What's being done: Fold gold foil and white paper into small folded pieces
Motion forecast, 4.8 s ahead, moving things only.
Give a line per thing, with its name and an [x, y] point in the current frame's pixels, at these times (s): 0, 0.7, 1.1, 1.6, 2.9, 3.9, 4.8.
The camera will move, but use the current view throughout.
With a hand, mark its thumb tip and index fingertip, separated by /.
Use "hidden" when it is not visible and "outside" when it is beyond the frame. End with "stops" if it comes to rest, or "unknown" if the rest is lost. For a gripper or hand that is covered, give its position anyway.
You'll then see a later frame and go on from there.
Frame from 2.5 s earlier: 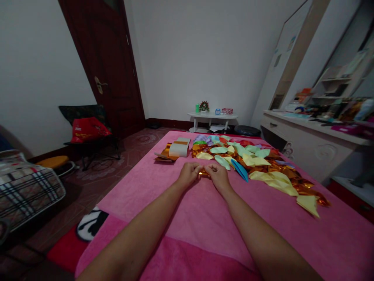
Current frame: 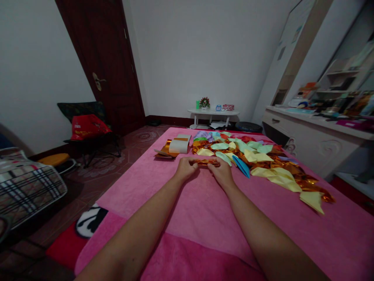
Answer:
small folded gold foil piece: [203, 162] [204, 164] [204, 165] [203, 166] [203, 161] [202, 135] [202, 135]
gold foil sheet with white back: [179, 146] [179, 146] [179, 146] [179, 146] [179, 146] [186, 137] [203, 158]
left hand: [196, 165]/[203, 161] [200, 162]/[197, 166] [200, 161]/[196, 166] [200, 161]/[197, 166] [190, 153]/[192, 166] [184, 131]/[183, 132] [197, 155]/[196, 150]
right hand: [209, 164]/[208, 160] [213, 162]/[209, 162] [211, 161]/[210, 165] [211, 162]/[211, 167] [212, 156]/[209, 160] [207, 154]/[207, 143] [222, 157]/[219, 152]

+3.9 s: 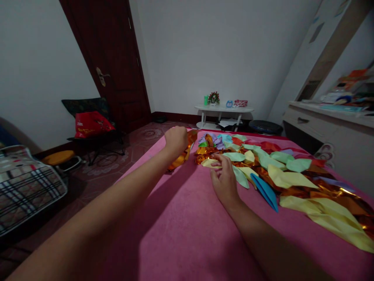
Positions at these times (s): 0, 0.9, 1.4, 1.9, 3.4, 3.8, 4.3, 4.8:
small folded gold foil piece: [209, 140] [209, 140] [209, 140] [209, 140] [213, 131] [210, 145] [203, 149] [203, 149]
gold foil sheet with white back: [188, 144] [207, 183] [220, 209] [228, 208] [222, 211] [226, 207] [230, 206] [213, 188]
left hand: [186, 136]/[184, 136] [200, 178]/[199, 170] [216, 197]/[213, 199] [224, 205]/[227, 182] [208, 137]/[213, 138] [205, 152]/[214, 153] [215, 201]/[213, 170] [202, 188]/[205, 177]
right hand: [215, 170]/[214, 155] [236, 179]/[232, 169] [242, 180]/[224, 179] [232, 182]/[227, 177] [221, 191]/[214, 187] [227, 185]/[222, 181] [229, 184]/[225, 179] [232, 186]/[239, 165]

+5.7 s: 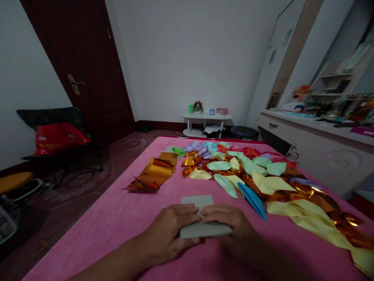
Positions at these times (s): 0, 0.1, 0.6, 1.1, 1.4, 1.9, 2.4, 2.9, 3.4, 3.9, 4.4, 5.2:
gold foil sheet with white back: [202, 217] [203, 211] [198, 210] [195, 205] [197, 206] [200, 208] [200, 209] [200, 207] [200, 206] [203, 207] [203, 209] [205, 214]
left hand: [200, 239]/[210, 222] [196, 219]/[203, 225] [190, 215]/[190, 207] [189, 199]/[191, 205] [189, 199]/[192, 206] [192, 204]/[193, 212] [187, 200]/[194, 204] [184, 195]/[186, 201] [185, 197]/[186, 201] [186, 201]/[186, 204] [187, 200]/[184, 206] [187, 205]/[192, 206]
right hand: [209, 231]/[202, 224] [213, 211]/[207, 223] [209, 205]/[212, 209] [206, 198]/[210, 203] [209, 194]/[205, 201] [211, 196]/[211, 200] [212, 195]/[211, 200] [211, 195]/[213, 198] [215, 195]/[216, 197] [215, 192]/[219, 198] [215, 193]/[218, 198] [212, 194]/[218, 201]

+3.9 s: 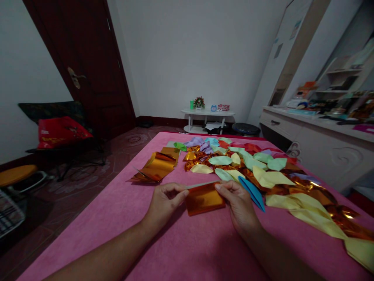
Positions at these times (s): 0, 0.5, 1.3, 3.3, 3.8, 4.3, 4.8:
gold foil sheet with white back: [205, 198] [205, 200] [206, 205] [200, 201] [195, 230] [193, 198] [193, 194]
left hand: [188, 192]/[188, 195] [189, 191]/[186, 197] [189, 196]/[194, 197] [196, 196]/[191, 207] [195, 220]/[181, 226] [180, 177]/[178, 181] [205, 202]/[205, 198]

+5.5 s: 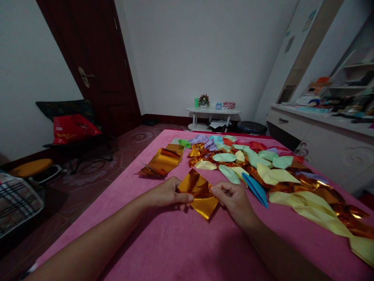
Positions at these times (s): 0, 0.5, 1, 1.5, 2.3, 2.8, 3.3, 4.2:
gold foil sheet with white back: [199, 194] [203, 175] [207, 177] [204, 177] [211, 186] [194, 168] [203, 180] [213, 183]
left hand: [196, 199]/[190, 208] [201, 184]/[197, 198] [199, 182]/[196, 200] [198, 186]/[182, 199] [190, 176]/[186, 193] [195, 180]/[193, 193] [204, 190]/[204, 195] [188, 176]/[187, 185]
right hand: [209, 187]/[214, 199] [198, 195]/[201, 199] [213, 184]/[210, 200] [213, 185]/[213, 200] [220, 179]/[217, 183] [204, 191]/[204, 194] unknown

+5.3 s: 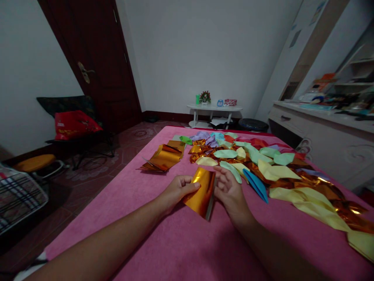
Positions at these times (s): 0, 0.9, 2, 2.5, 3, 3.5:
gold foil sheet with white back: [200, 193] [199, 185] [196, 190] [197, 191] [206, 173] [206, 178]
left hand: [202, 185]/[203, 191] [194, 176]/[193, 180] [193, 223]/[199, 208] [190, 201]/[188, 200] [197, 185]/[196, 187] [204, 183]/[205, 186]
right hand: [210, 184]/[213, 170] [222, 176]/[224, 165] [214, 205]/[203, 201] [209, 196]/[212, 200] [212, 182]/[218, 188] [216, 178]/[215, 186]

